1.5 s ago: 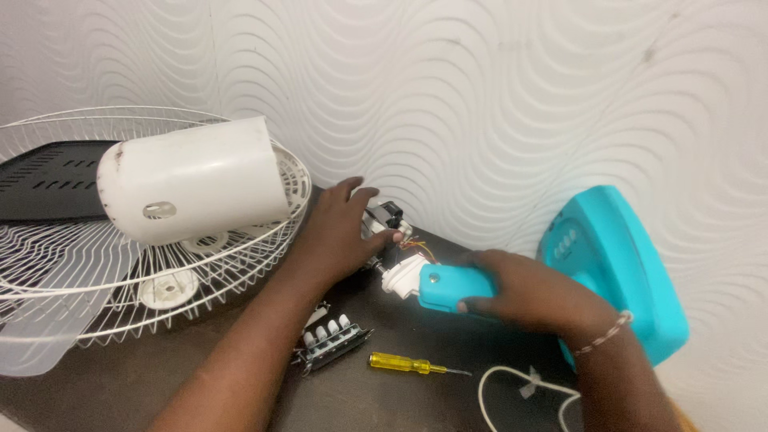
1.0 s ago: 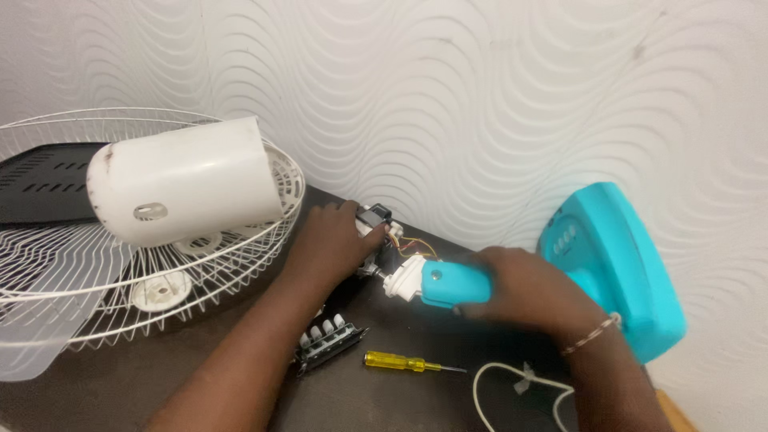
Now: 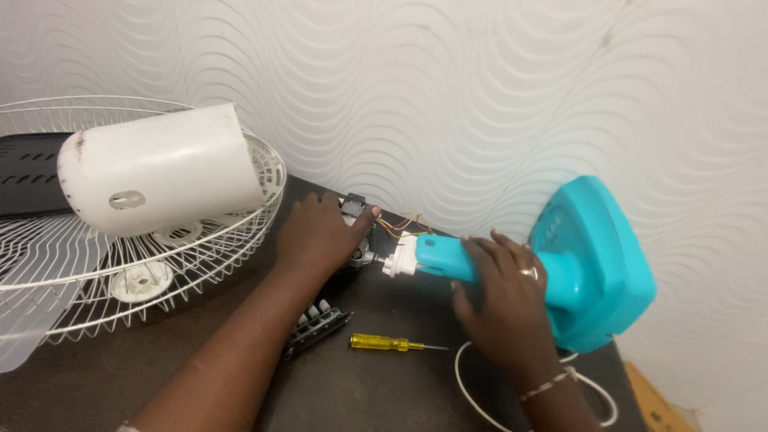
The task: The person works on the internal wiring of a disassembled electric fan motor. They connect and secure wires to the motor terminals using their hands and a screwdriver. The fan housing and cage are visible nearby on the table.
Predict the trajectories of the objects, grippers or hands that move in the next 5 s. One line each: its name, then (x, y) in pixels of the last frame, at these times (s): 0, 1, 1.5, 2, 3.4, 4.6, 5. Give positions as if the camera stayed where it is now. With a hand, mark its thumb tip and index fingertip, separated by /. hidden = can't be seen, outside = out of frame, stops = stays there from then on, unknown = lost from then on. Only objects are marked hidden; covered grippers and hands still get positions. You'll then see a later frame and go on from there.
turquoise fan stand: (557, 274) (556, 295) stops
metal fan motor: (355, 226) (345, 259) (345, 259) (345, 259) (337, 229) (337, 234) (336, 238)
small white plastic piece with pin: (289, 300) (289, 300) (269, 294) (306, 284) (384, 275) stops
left hand: (376, 212)/(331, 207) (251, 323)/(254, 287) (264, 308)/(273, 281) (314, 308)/(314, 285) (339, 240)/(308, 197) (334, 235)/(308, 212) (273, 287)/(279, 259)
right hand: (456, 287)/(467, 239) (500, 288)/(491, 279) (487, 318)/(477, 302) (456, 330)/(448, 311) (465, 291)/(475, 265) (444, 286)/(465, 241) (437, 295)/(447, 258)

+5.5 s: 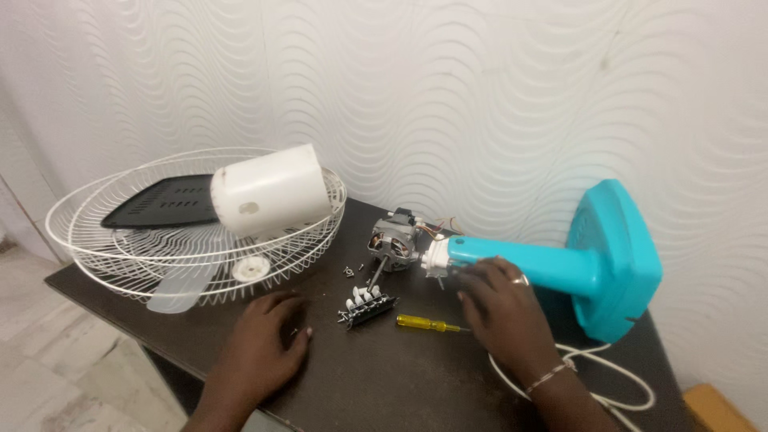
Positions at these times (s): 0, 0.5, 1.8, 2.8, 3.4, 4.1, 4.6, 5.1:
turquoise fan stand: (570, 269) (570, 269) (570, 269) (570, 269) (570, 269) (572, 255) (556, 285) (569, 296)
metal fan motor: (394, 240) (394, 240) (394, 240) (394, 240) (394, 240) (404, 227) (421, 234) (405, 238)
white cylindrical motor cover: (270, 191) (270, 191) (220, 191) (203, 178) stops
white power cord: (600, 362) (600, 362) (600, 362) (600, 362) (600, 362) (600, 362) (600, 362) (589, 328)
left hand: (307, 337)/(300, 301) (296, 327)/(286, 306) (231, 236)/(194, 160) (362, 231)/(337, 194) (355, 200)/(320, 176) (403, 264)/(394, 212) (448, 254)/(423, 214) (547, 299)/(533, 255)
right hand: (461, 300)/(457, 283) (459, 307)/(453, 296) (447, 325)/(443, 312) (458, 311)/(455, 305) (467, 299)/(462, 288) (604, 275)/(643, 264) (560, 343)/(569, 310) (596, 367)/(603, 336)

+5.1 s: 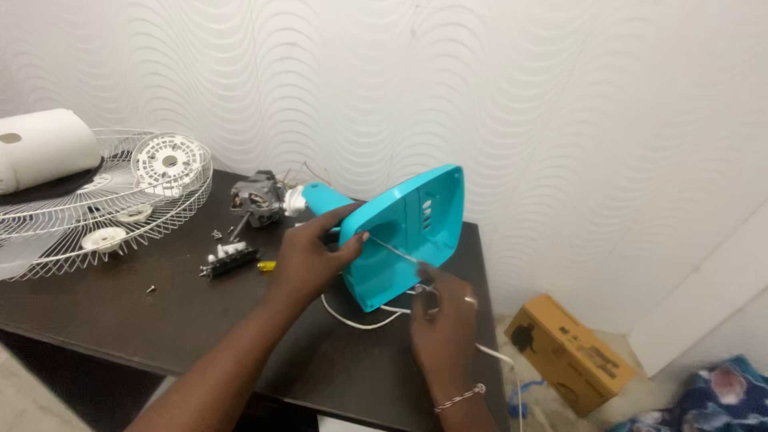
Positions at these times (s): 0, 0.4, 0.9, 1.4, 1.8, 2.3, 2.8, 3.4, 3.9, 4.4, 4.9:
white power cord: (410, 260) (413, 306) (463, 311) (470, 303) (501, 321) (463, 336) (446, 307) (421, 281) stops
left hand: (368, 236)/(360, 201) (351, 218)/(342, 194) (349, 213)/(341, 192) (353, 216)/(343, 196) (354, 249)/(334, 207) (347, 273)/(327, 226) (352, 284)/(325, 231) (219, 272)/(208, 256) (200, 302)/(171, 284) (202, 307)/(174, 281) (204, 307)/(178, 283)
right hand: (418, 293)/(425, 267) (408, 323)/(435, 316) (499, 335)/(501, 333) (542, 333)/(532, 325) (573, 311)/(561, 301) (569, 334)/(557, 325) (498, 298)/(505, 299) (441, 314)/(451, 309) (448, 317)/(455, 317) stops

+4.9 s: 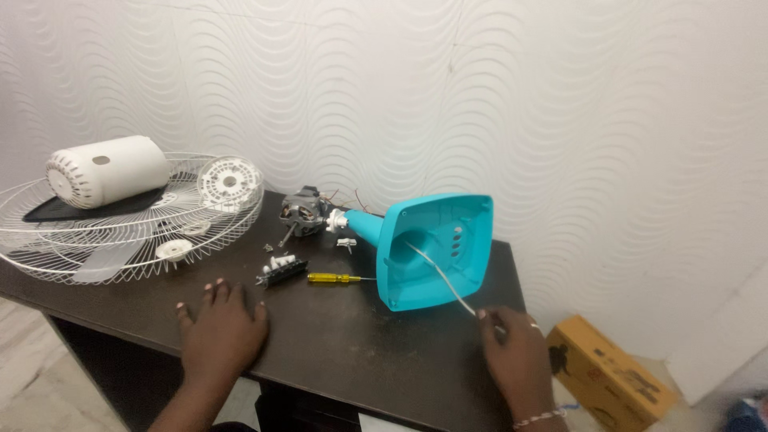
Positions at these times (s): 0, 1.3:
right hand: (481, 313)/(486, 317) (494, 301)/(495, 303)

